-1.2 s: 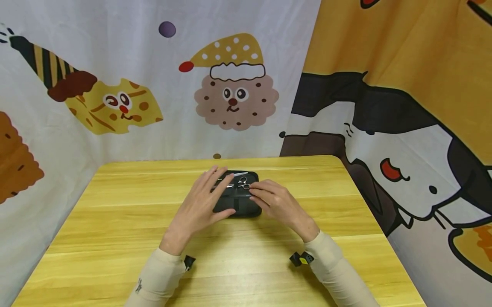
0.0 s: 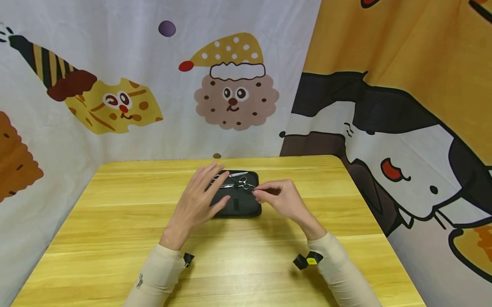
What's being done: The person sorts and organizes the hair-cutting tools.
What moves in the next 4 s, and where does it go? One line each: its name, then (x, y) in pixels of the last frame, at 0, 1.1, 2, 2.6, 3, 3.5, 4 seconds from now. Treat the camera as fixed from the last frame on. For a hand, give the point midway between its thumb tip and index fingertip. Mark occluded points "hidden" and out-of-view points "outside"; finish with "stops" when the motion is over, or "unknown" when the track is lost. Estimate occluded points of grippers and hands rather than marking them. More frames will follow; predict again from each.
black tail comb: (259, 195) (245, 194) (245, 194) (245, 194) (241, 192) (233, 191) (226, 191)
left hand: (229, 186) (224, 186) (223, 187) (220, 185) (215, 185) (208, 189) (202, 190)

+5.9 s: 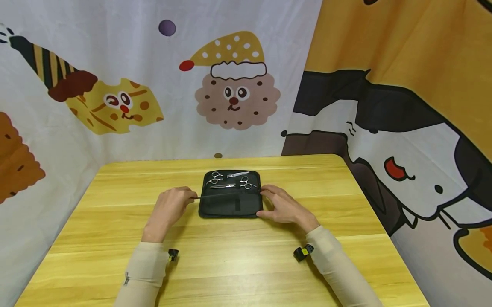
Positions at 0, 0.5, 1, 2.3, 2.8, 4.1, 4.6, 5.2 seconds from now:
black tail comb: (215, 197) (211, 200) (209, 204) (214, 206) (218, 205) (231, 203) stops
left hand: (194, 199) (191, 202) (191, 205) (195, 210) (198, 205) (214, 204) (219, 204) (221, 204)

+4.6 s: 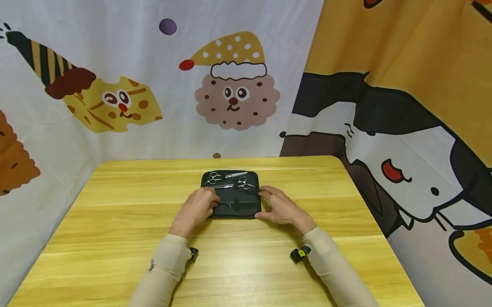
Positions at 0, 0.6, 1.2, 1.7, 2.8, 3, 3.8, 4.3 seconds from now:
left hand: (217, 204) (219, 205) (219, 204) (212, 191) (205, 167) stops

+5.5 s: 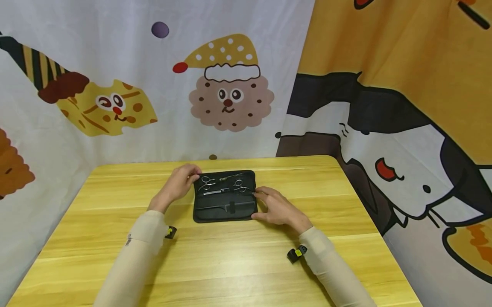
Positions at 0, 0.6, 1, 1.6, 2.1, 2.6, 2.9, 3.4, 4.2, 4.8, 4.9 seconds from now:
black zippered tool case: (225, 196) (225, 201) (225, 206) stops
left hand: (200, 175) (199, 187) (198, 198) (198, 210) (199, 217) (204, 214) (213, 206) (217, 205) stops

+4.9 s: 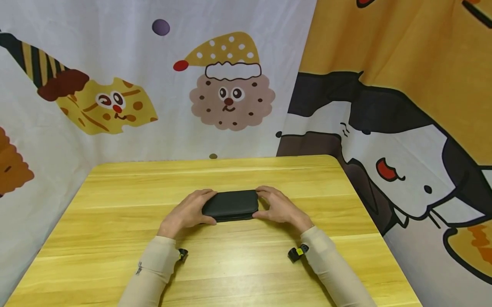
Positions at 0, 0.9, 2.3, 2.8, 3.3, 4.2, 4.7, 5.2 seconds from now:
right hand: (255, 205) (260, 193) (258, 194) (258, 196) (262, 198) (265, 203) (265, 212) (262, 219)

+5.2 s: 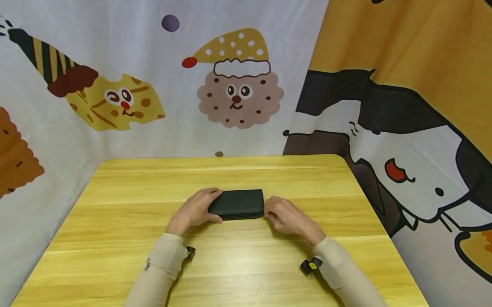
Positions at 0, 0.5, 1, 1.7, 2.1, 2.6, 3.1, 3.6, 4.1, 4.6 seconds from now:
right hand: (268, 218) (262, 224) (252, 225) (241, 226) (234, 226) (230, 229) (228, 231) (223, 228) (235, 206) (242, 202)

